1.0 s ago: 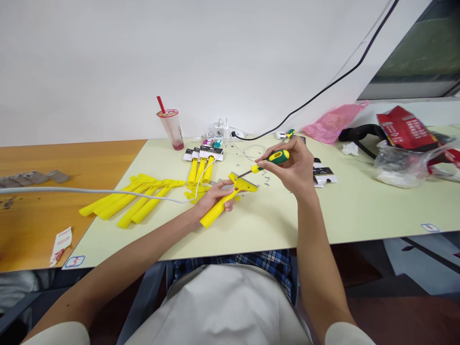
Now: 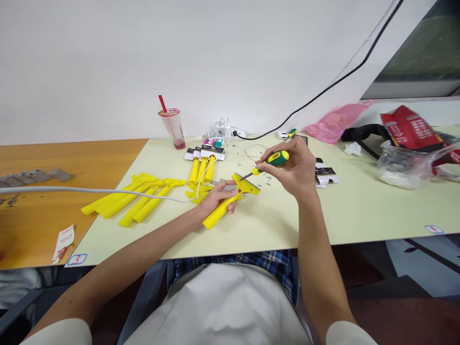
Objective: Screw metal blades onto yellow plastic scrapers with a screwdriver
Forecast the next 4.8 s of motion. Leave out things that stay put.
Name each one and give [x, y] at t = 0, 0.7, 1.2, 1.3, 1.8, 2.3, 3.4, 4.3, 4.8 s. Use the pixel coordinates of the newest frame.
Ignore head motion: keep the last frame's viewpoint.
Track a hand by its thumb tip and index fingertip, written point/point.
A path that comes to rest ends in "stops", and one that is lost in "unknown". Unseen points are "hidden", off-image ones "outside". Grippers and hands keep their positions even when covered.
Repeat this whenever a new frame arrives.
green and yellow screwdriver: [269, 163] [261, 168] [264, 164] [266, 163] [261, 164] [258, 160] stops
right hand: [257, 171]/[277, 156] [254, 169]/[248, 151] [260, 168]/[255, 145] [261, 169]/[256, 145] [259, 169]/[251, 146] [254, 165]/[251, 137] [251, 163]/[251, 137] [250, 165]/[249, 137] [246, 166]/[249, 137]

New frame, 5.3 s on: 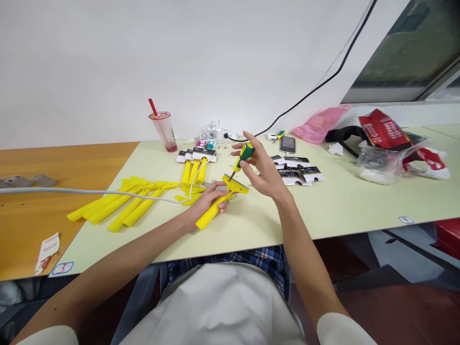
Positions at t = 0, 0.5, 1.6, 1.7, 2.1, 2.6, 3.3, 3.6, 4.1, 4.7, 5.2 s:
green and yellow screwdriver: [243, 158] [241, 159] [241, 159] [242, 160] [240, 162] [240, 162] [251, 152] [248, 156] [245, 161] stops
left hand: [231, 192]/[224, 185] [231, 191]/[223, 185] [231, 191]/[223, 185] [231, 192]/[223, 185] [231, 191]/[223, 185] [231, 190]/[223, 184] [226, 186]/[219, 179] stops
right hand: [241, 163]/[240, 132] [238, 165]/[236, 136] [237, 165]/[235, 138] [235, 166]/[234, 140] [235, 168]/[233, 144] [233, 169]/[233, 148] [248, 158]/[259, 127] [241, 157]/[243, 143] [235, 162]/[241, 150] [235, 165]/[239, 152] [235, 163]/[241, 149]

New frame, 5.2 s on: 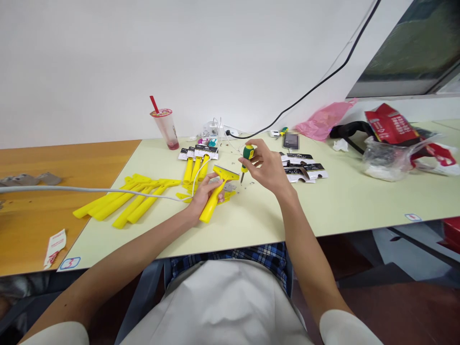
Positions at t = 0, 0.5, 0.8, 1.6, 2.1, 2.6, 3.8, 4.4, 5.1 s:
right hand: [237, 159]/[243, 146] [246, 152]/[254, 138] [243, 156]/[253, 137] [241, 157]/[250, 141] [241, 156]/[246, 135] [235, 165]/[240, 142] [243, 153]/[256, 133] [246, 156]/[248, 135] [239, 161]/[240, 132]

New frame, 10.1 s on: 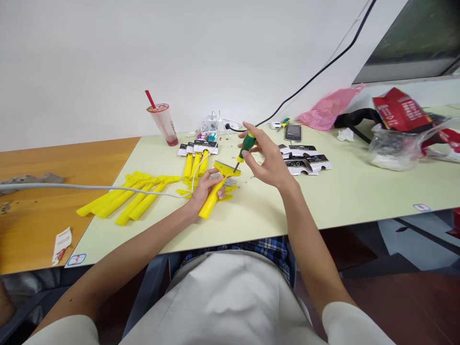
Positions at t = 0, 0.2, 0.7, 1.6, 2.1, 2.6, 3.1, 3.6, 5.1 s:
green and yellow screwdriver: [246, 148] [244, 147] [244, 149] [241, 150] [243, 148] [241, 149] [243, 150] [244, 149] [291, 129]
right hand: [243, 152]/[239, 123] [244, 153]/[239, 123] [244, 153]/[238, 123] [237, 157]/[232, 133] [242, 153]/[237, 124] [238, 157]/[233, 133] [238, 157]/[235, 137] [238, 156]/[236, 133] [279, 127]/[283, 121]

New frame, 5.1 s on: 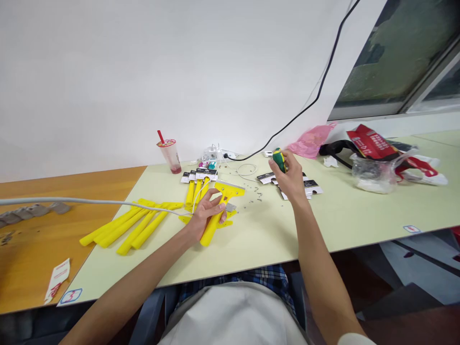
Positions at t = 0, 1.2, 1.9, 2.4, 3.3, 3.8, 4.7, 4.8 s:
yellow plastic scraper with metal blade: [219, 211] [218, 210] [218, 211] [216, 210] [244, 139] [222, 141] [217, 154] [219, 152]
green and yellow screwdriver: [280, 161] [282, 172] [305, 164] [315, 177] [274, 183] [254, 192] [251, 195] [252, 196]
black and white cardboard sleeve: [311, 188] [311, 188] [311, 188] [309, 184] [268, 169] [238, 179] [235, 183] [237, 183]
left hand: [226, 205]/[219, 194] [224, 201]/[219, 193] [225, 202]/[219, 193] [224, 201]/[217, 191] [259, 132]/[243, 120] [234, 129]/[224, 131] [220, 129]/[213, 140] [218, 128]/[213, 138]
right hand: [269, 159]/[273, 154] [269, 180]/[282, 180] [287, 169]/[301, 171] [298, 188]/[310, 172] [255, 185]/[267, 151] [237, 194]/[245, 161] [235, 200]/[240, 166] [235, 200]/[240, 166]

